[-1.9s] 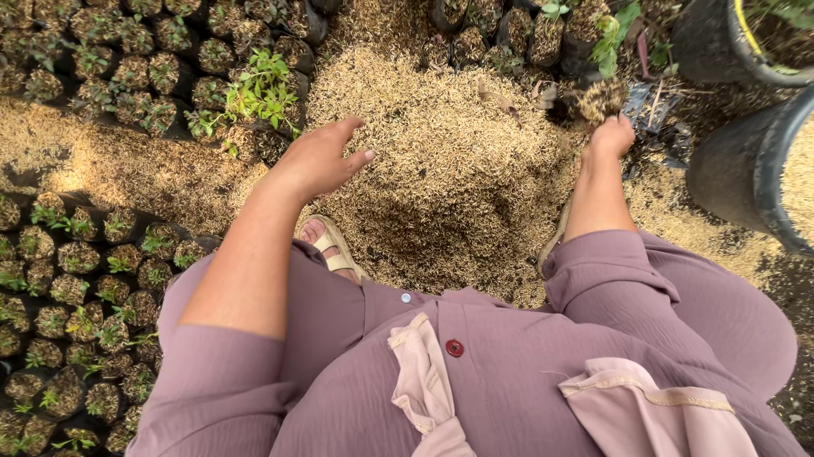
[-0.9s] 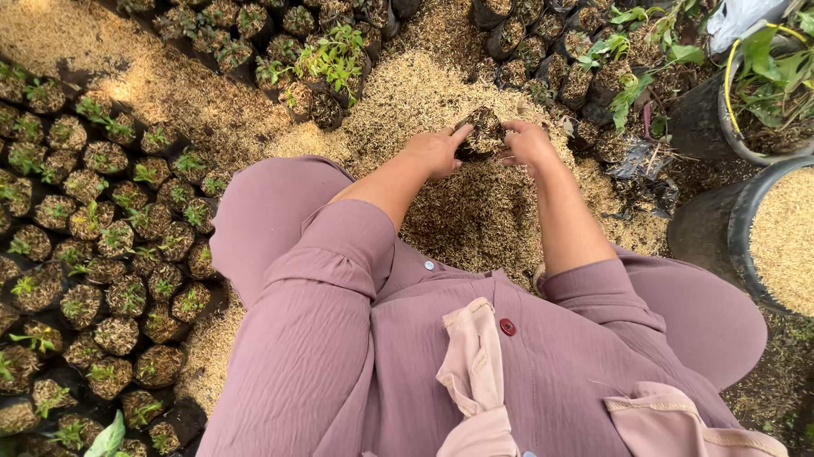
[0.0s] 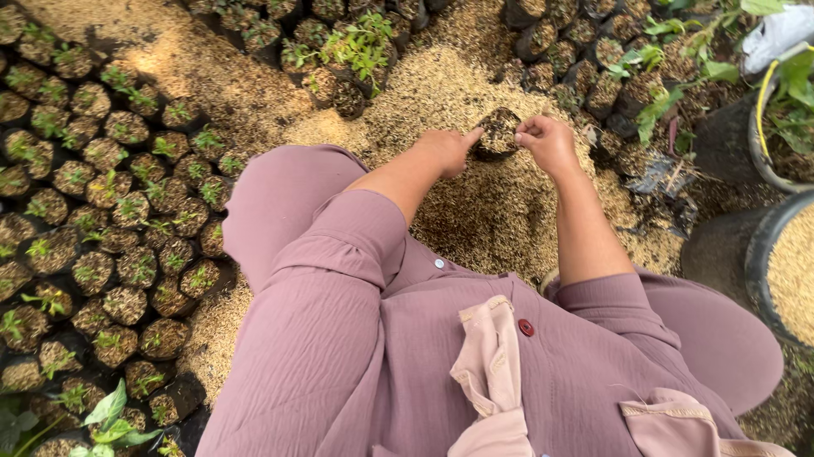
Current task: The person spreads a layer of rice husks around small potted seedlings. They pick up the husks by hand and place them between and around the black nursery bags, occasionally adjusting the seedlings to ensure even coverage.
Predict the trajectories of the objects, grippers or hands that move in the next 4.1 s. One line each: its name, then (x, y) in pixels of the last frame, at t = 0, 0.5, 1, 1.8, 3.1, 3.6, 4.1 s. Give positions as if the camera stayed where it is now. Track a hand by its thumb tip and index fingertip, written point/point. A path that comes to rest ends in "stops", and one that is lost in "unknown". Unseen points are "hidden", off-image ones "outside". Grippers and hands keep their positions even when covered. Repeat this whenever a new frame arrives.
black nursery bag of soil and husks: (499, 133) (500, 135) (497, 138) (501, 71) (452, 50) (452, 31) (511, 24)
black nursery bag of soil and husks: (525, 9) (525, 9) (525, 9) (525, 9) (525, 9) (502, 38) (491, 63)
left hand: (458, 162)/(482, 126) (463, 165)/(484, 129) (488, 142)/(472, 146) (478, 77)/(481, 87) (432, 73)/(432, 80) (430, 54)/(427, 55) (491, 42)/(491, 54)
right hand: (513, 133)/(515, 126) (517, 138)/(525, 125) (513, 146)/(521, 128) (641, 178)/(638, 158) (524, 46)/(513, 65) (519, 80)/(510, 84) (509, 111)/(511, 106)

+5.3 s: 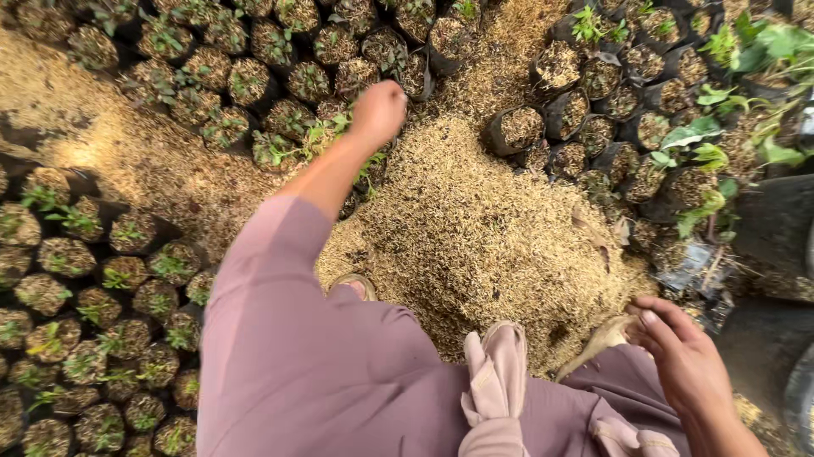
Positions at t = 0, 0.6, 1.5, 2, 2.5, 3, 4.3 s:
left hand: (401, 98)/(401, 100) (419, 96)/(419, 80) (448, 119)/(472, 90) (425, 113)/(436, 81) (305, 123)/(303, 126) (357, 197)/(348, 208) (402, 163)/(382, 137)
right hand: (648, 318)/(637, 304) (625, 313)/(613, 305) (605, 325)/(594, 317) (604, 325)/(594, 316) (641, 311)/(634, 296) (639, 308)/(630, 297) (616, 330)/(613, 311)

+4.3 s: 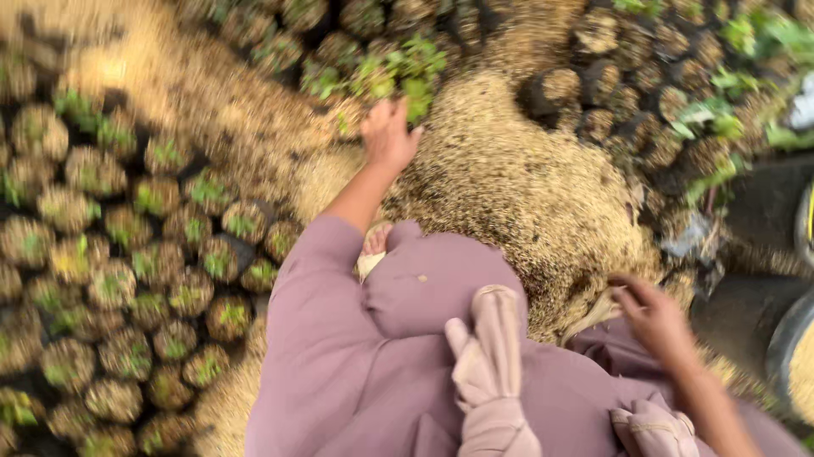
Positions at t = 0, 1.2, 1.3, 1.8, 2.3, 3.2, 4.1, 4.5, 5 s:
left hand: (419, 129)/(401, 100) (431, 114)/(412, 84) (434, 113)/(415, 81) (421, 101)/(393, 76) (394, 97)/(361, 91) (369, 95)/(332, 89) outside (595, 41)/outside (509, 8)/outside
right hand: (615, 295)/(612, 278) (676, 324)/(674, 311) (676, 324)/(674, 308) (664, 324)/(662, 306) (647, 332)/(646, 312) (637, 326)/(639, 301) (592, 296)/(596, 263) (562, 241)/(556, 221) (556, 232)/(560, 208)

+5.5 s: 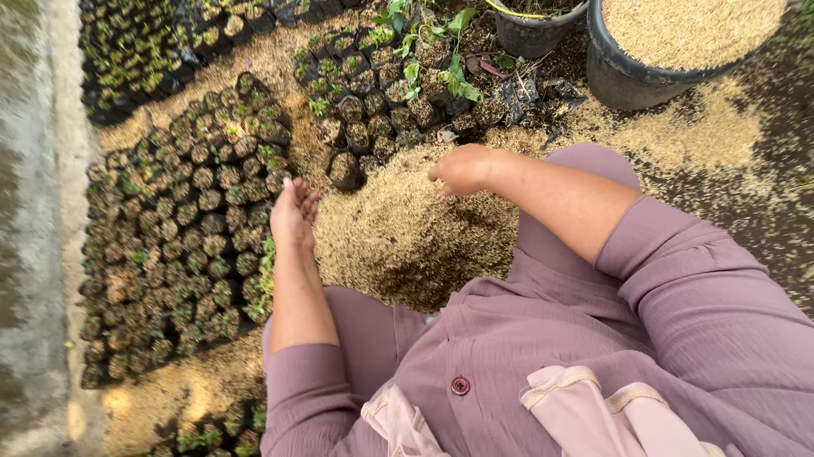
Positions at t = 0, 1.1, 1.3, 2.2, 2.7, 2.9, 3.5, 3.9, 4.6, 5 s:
dry grey leaf: (446, 136) (446, 136) (446, 136) (446, 136) (446, 136) (446, 136) (463, 151) (466, 142) (519, 137) hidden
crumpled black plastic scraps: (520, 95) (520, 95) (520, 95) (520, 95) (520, 95) (520, 95) (520, 95) (520, 95) (514, 118) (526, 123)
left hand: (289, 181)/(304, 180) (294, 178)/(306, 174) (272, 216)/(286, 212) (261, 326)/(267, 325) (280, 317)/(283, 311) (290, 307)/(292, 301) (299, 296)/(300, 290) (300, 295)/(302, 287) (303, 304)/(303, 300) (311, 299)/(311, 295)
right hand: (443, 195)/(437, 182) (639, 43)/(631, 31) (637, 106)/(632, 98) (495, 164)/(498, 160) (488, 175)/(495, 175) (462, 187)/(469, 192) (466, 194)/(466, 193) (470, 185)/(464, 190) (517, 167)/(528, 143) (519, 173)/(539, 150)

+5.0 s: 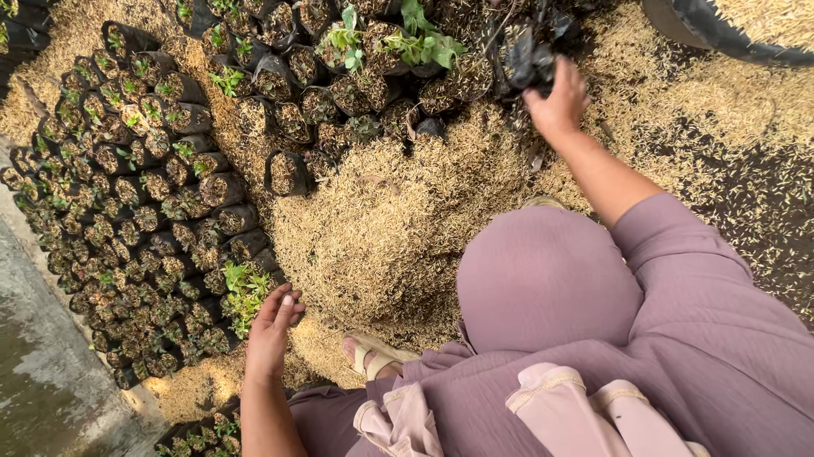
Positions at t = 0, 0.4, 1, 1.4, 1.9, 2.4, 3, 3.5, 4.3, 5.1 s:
crumpled black plastic scraps: (534, 57) (516, 47) (512, 71) stops
leafy plant cutting: hidden hidden hidden hidden (524, 7) (419, 40) (342, 120) (348, 143) (352, 137) (335, 137)
left hand: (288, 300)/(289, 285) (288, 311)/(288, 298) (289, 333)/(287, 321) (292, 325)/(289, 314) (314, 268)/(308, 252) (343, 200)/(329, 175) (335, 188)/(347, 184) (355, 162)/(358, 146) (354, 176)/(358, 160) (360, 180)/(350, 172)
right hand: (527, 91)/(557, 53) (538, 47)/outside (491, 10)/outside outside outside (437, 21)/(427, 20) (355, 129)/(333, 118) (361, 176)/(345, 152) (364, 151)/(354, 141) (355, 184)/(353, 172)

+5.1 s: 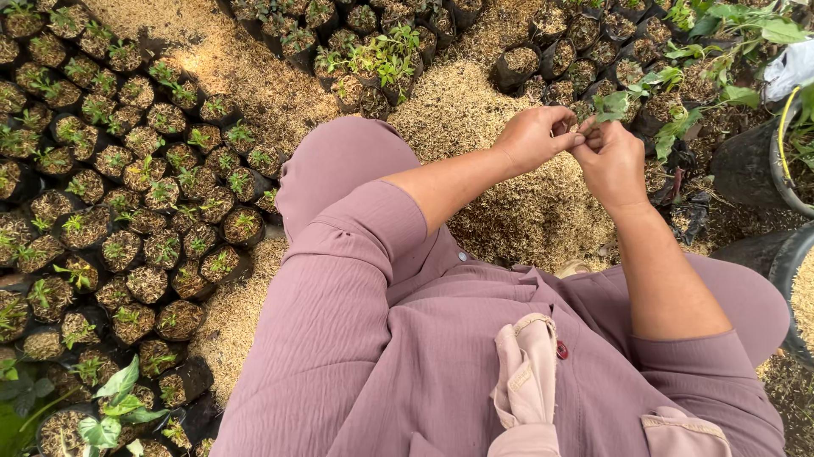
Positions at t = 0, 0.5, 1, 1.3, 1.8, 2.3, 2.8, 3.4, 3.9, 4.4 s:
leafy plant cutting: (608, 109) (606, 88) (443, 89) (374, 89) (354, 76) (380, 49) (409, 70) (416, 88) (420, 88) hidden
left hand: (578, 141)/(568, 130) (578, 97)/(570, 100) (371, 16)/(367, 23) (372, 100)/(374, 103) (360, 80)/(359, 81) (384, 59)/(380, 57) (394, 79)/(395, 80) (396, 94)/(402, 103) (391, 96)/(408, 79) (402, 92)/(405, 94)
right hand: (576, 138)/(584, 133) (571, 138)/(582, 123) (635, 182)/(640, 179) (648, 224)/(649, 217) (666, 232)/(669, 228) (619, 223)/(627, 218) (611, 232)/(617, 225) (599, 234)/(604, 227) (597, 235)/(600, 226) (608, 241)/(613, 231)

